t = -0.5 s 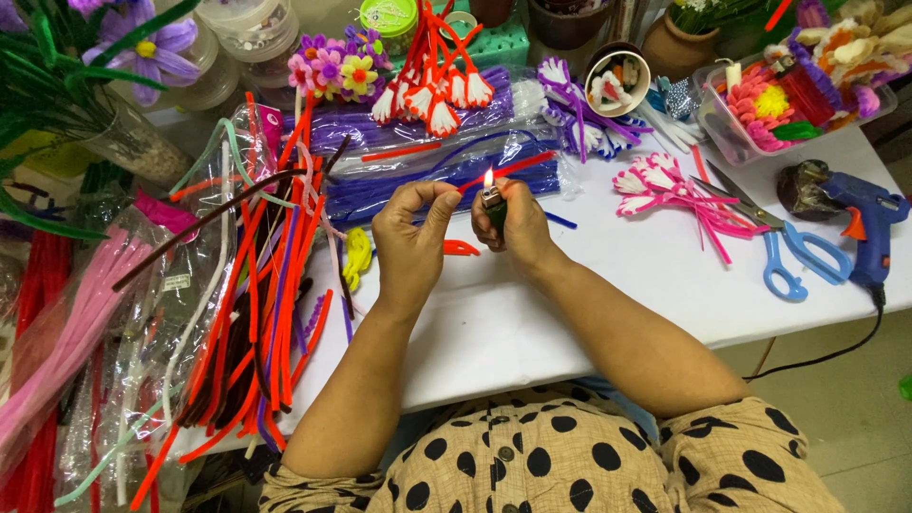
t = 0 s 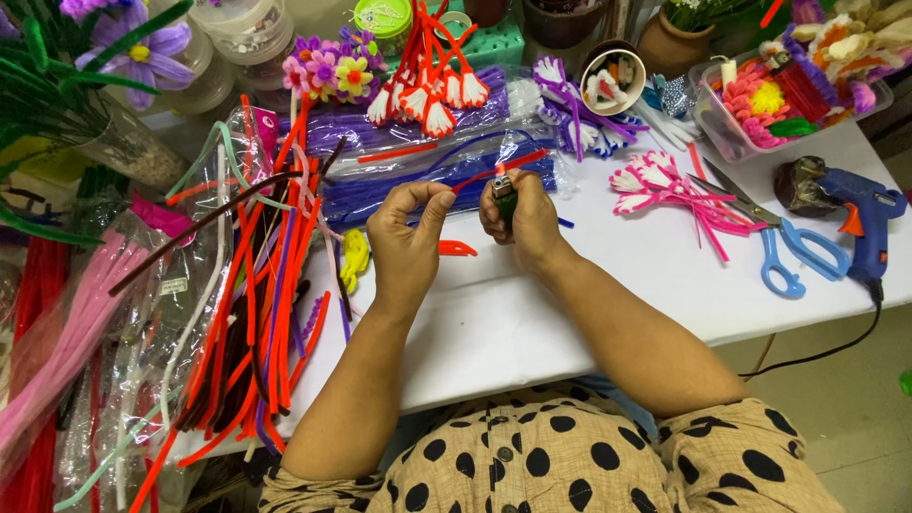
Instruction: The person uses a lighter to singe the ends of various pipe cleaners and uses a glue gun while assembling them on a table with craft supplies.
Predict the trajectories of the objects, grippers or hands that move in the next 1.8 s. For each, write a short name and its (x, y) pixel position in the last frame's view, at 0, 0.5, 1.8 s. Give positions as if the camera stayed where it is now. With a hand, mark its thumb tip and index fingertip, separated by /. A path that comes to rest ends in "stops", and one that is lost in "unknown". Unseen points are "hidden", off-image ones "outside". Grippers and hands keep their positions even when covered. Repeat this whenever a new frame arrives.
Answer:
green lighter: (506, 200) (524, 191) (567, 161)
right hand: (506, 171)/(494, 213) (528, 160)/(510, 203) (528, 151)/(527, 159)

